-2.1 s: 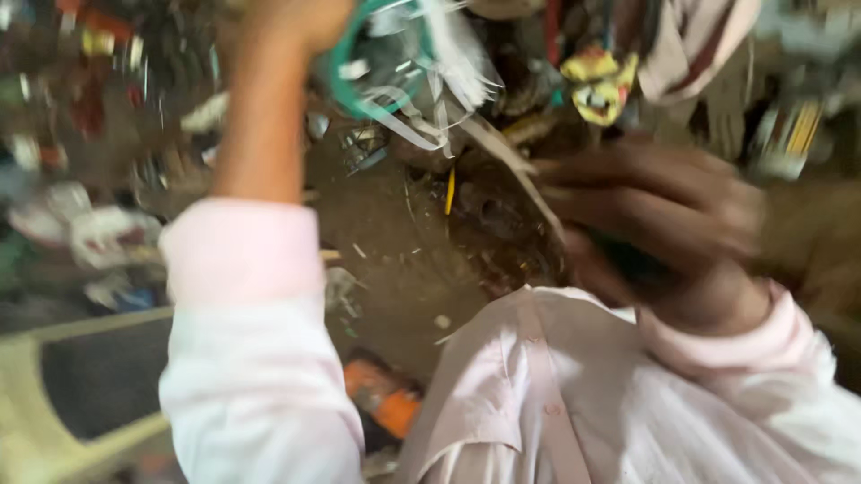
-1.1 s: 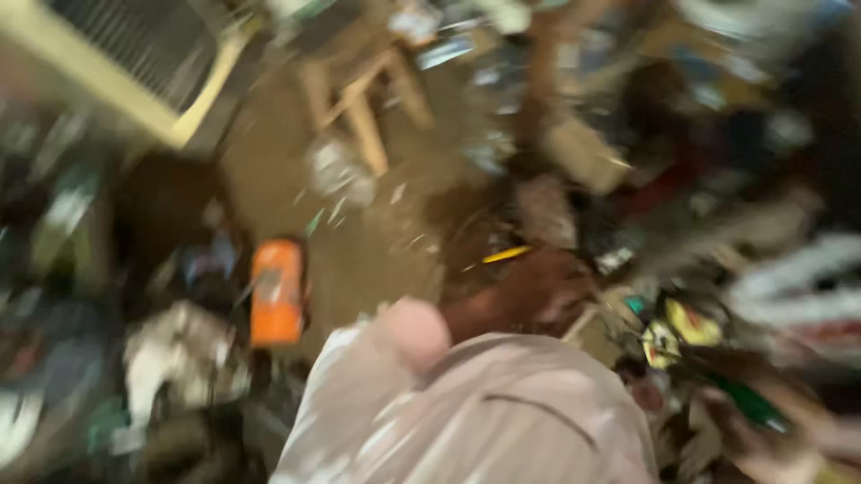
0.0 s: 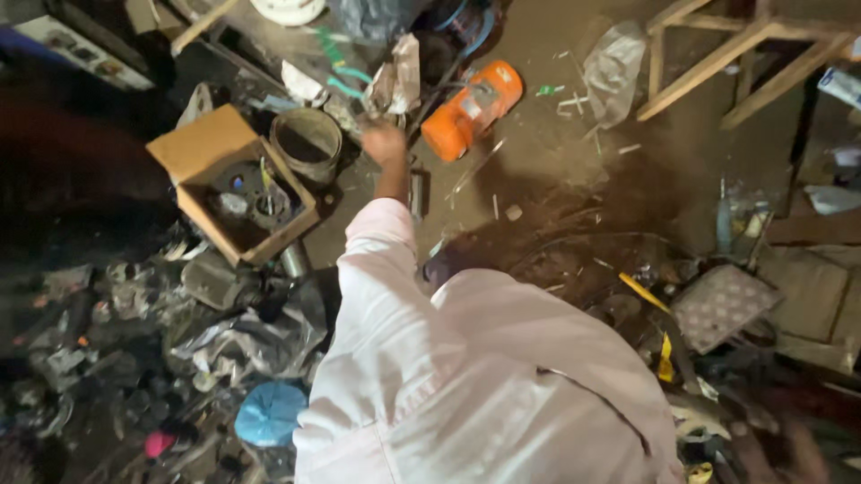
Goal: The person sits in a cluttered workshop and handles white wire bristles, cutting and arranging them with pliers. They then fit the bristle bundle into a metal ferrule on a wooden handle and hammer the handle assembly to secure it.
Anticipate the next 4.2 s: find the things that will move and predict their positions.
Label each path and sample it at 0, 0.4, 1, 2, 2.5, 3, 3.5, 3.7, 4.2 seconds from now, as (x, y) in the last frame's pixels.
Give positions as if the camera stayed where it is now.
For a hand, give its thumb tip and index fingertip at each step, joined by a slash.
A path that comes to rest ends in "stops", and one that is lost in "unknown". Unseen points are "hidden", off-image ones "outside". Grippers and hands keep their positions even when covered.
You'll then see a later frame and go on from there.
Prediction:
left hand: (372, 95)/(361, 97) (332, 47)/(318, 63) outside (653, 400)/(670, 402) outside outside outside outside outside
right hand: (736, 425)/(751, 400) (693, 347)/(718, 326) (649, 351)/(670, 329) outside outside outside outside outside outside

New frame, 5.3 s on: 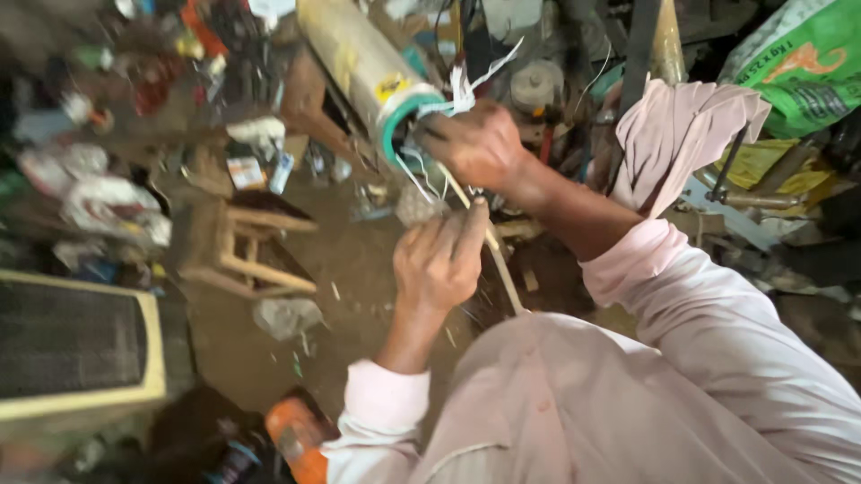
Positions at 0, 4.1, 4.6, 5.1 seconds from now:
thin bamboo strip: (457, 190) hidden hidden (545, 178)

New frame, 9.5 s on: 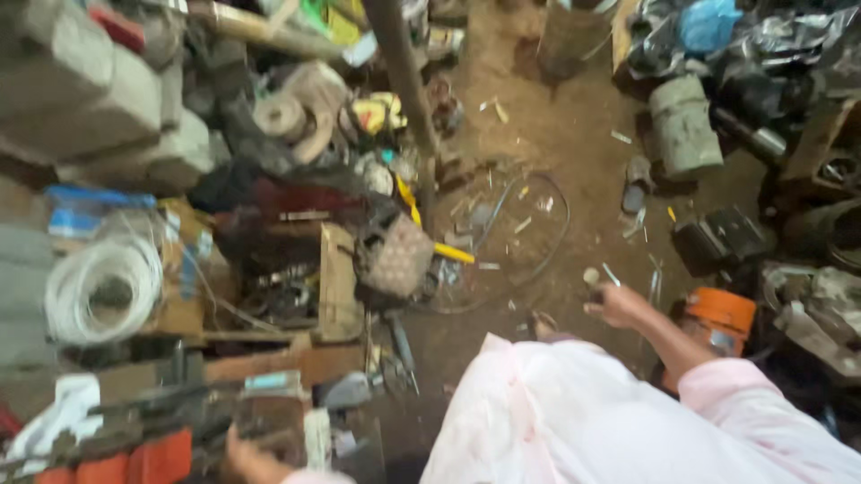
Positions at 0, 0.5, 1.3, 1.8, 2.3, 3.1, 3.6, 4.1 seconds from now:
thick wooden rod: hidden (446, 368) (552, 10) outside outside outside outside outside
left hand: (233, 401)/(229, 432) (416, 321)/(421, 339) (565, 17)/(556, 2) outside outside outside outside outside
right hand: (575, 305)/(582, 287) (611, 228)/(615, 213) outside outside outside outside outside outside

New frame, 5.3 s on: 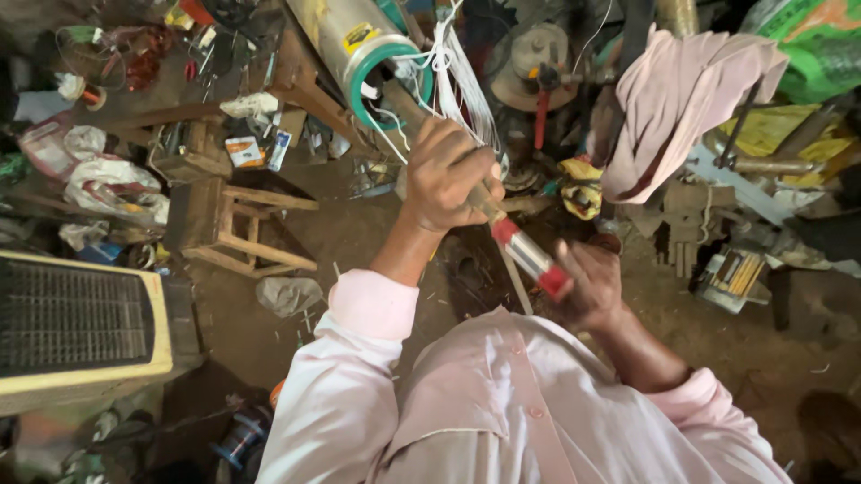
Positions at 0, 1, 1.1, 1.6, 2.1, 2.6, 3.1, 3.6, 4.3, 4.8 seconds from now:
thick wooden rod: (443, 148) (442, 155) (442, 156) (441, 154) (440, 150) (435, 151) (458, 187) (437, 140) (437, 156) (439, 157)
mallet with red tips: (538, 262) (545, 280) (560, 290) (538, 270) (530, 254) (538, 244) (603, 257) (585, 249) (520, 238) (513, 238)
left hand: (501, 181)/(485, 164) (507, 185)/(482, 163) (505, 181)/(484, 163) (505, 182)/(484, 156) (507, 176)/(480, 158) (495, 173)/(475, 150) (523, 224)/(502, 202) (480, 156)/(473, 141) (489, 153)/(467, 138) (491, 157)/(466, 141)
right hand: (553, 278)/(562, 242) (551, 283)/(555, 252) (550, 276)/(552, 248) (547, 277)/(557, 249) (547, 278)/(558, 240) (556, 262)/(564, 233) (589, 269)/(588, 253) (577, 267)/(577, 254) (543, 271)/(553, 233) (534, 266)/(548, 228)

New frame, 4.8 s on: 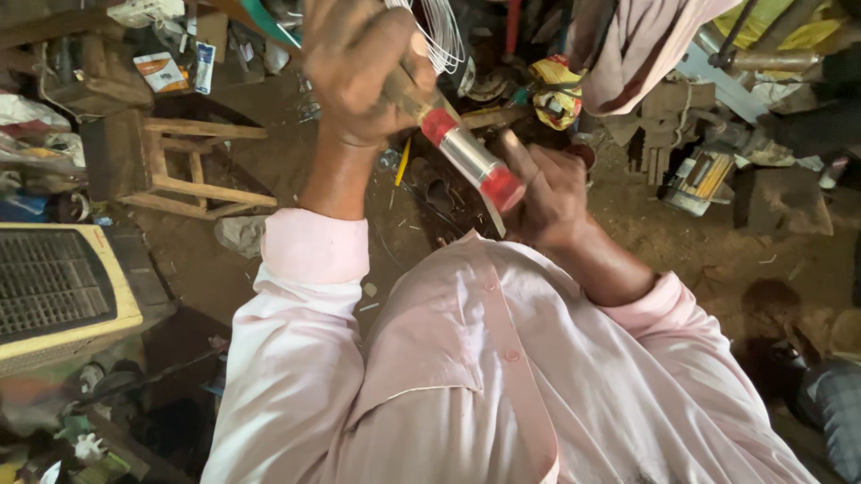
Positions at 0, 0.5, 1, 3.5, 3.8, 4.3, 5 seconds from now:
steel motor cylinder with green rim and white wires: (266, 16) (266, 16) (266, 16) outside outside outside outside
thick wooden rod: (370, 56) (364, 47) (431, 156) (501, 346) (577, 350) (711, 323) (649, 319)
mallet with red tips: (478, 161) (473, 155) (576, 205) (515, 372) (598, 378) (724, 356) (677, 346)
left hand: (441, 51)/(406, 30) (431, 49)/(402, 29) (514, 209)/(495, 205) outside outside outside outside
right hand: (504, 193)/(519, 147) (494, 178)/(511, 136) (532, 206)/(546, 176) (475, 349)/(496, 346) (546, 346)/(564, 351) (649, 331)/(663, 334) (604, 317)/(615, 317)

